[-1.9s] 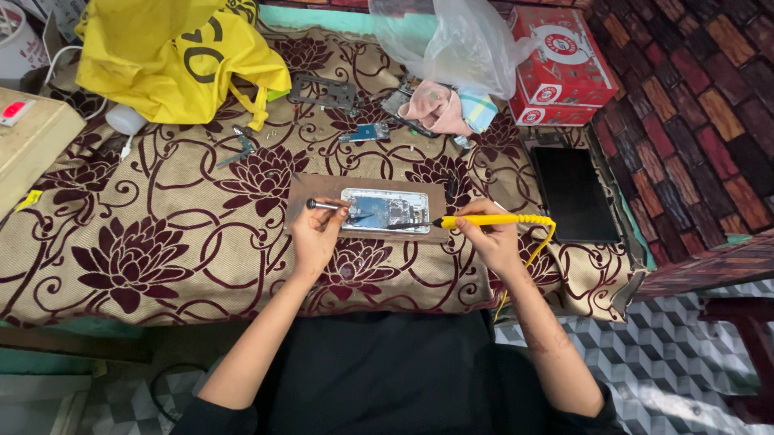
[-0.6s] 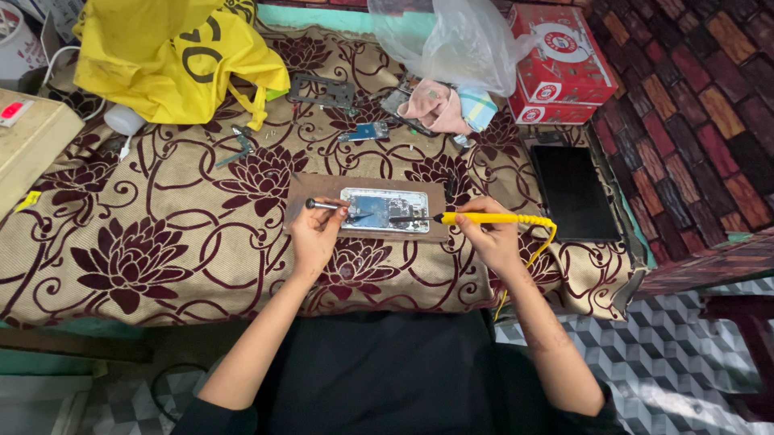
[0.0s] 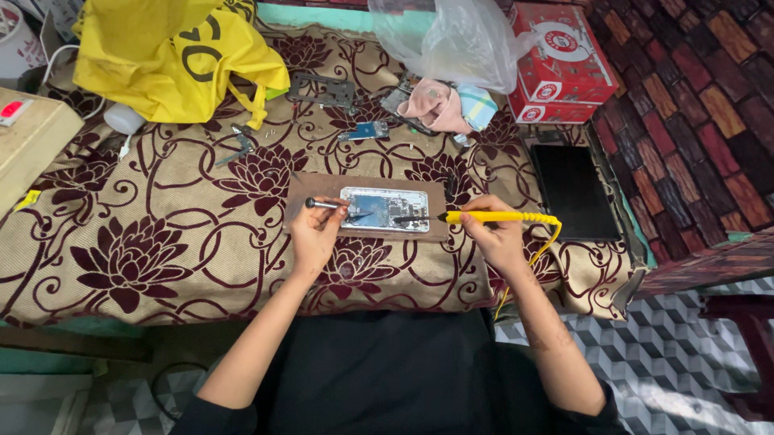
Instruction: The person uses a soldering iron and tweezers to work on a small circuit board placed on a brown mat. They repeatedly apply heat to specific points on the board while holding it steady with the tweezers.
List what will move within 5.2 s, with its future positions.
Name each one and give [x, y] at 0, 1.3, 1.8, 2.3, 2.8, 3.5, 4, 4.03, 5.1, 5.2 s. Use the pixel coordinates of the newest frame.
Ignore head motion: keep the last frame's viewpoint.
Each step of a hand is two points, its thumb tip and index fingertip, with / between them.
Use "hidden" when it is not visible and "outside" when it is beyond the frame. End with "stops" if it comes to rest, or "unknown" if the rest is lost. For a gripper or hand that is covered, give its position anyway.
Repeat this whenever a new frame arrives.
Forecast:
yellow soldering iron: [475, 216] [476, 219] [476, 219] [473, 219] [469, 219] [485, 216] [480, 211] [479, 211] [455, 209] [455, 209]
opened white phone with circuit board: [385, 209] [385, 209] [385, 209] [385, 209] [385, 209] [401, 210] stops
right hand: [463, 215]/[467, 212] [463, 219]/[466, 215] [463, 219]/[466, 215] [460, 219]/[464, 214] [457, 220]/[459, 213] [473, 214]/[477, 212] [471, 209]/[475, 204] [469, 209]/[472, 204] [456, 204]/[448, 205] [456, 204]/[449, 205]

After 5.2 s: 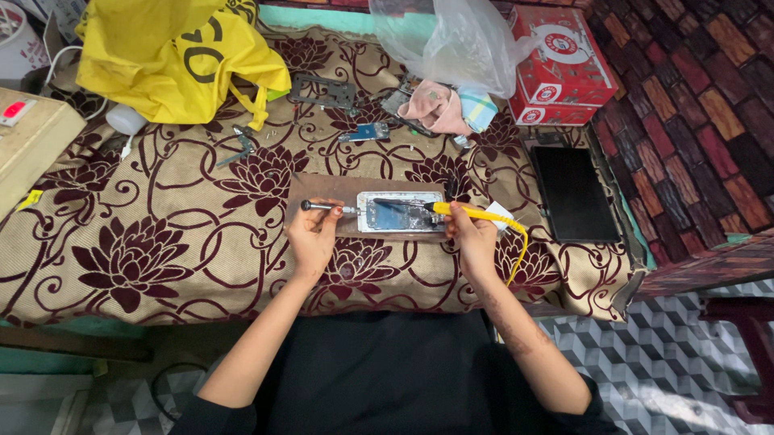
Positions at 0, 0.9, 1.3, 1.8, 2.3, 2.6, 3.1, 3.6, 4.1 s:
yellow soldering iron: [455, 210] [453, 213] [445, 219] [437, 225] [434, 227] [435, 226] [450, 211] [438, 222] [410, 249]
right hand: [456, 206]/[449, 206] [450, 210]/[448, 211] [439, 217]/[440, 211] [430, 225]/[433, 218] [425, 227]/[429, 216] [427, 226]/[431, 218] [446, 208]/[443, 207] [429, 222]/[434, 215] [404, 252]/[409, 240]

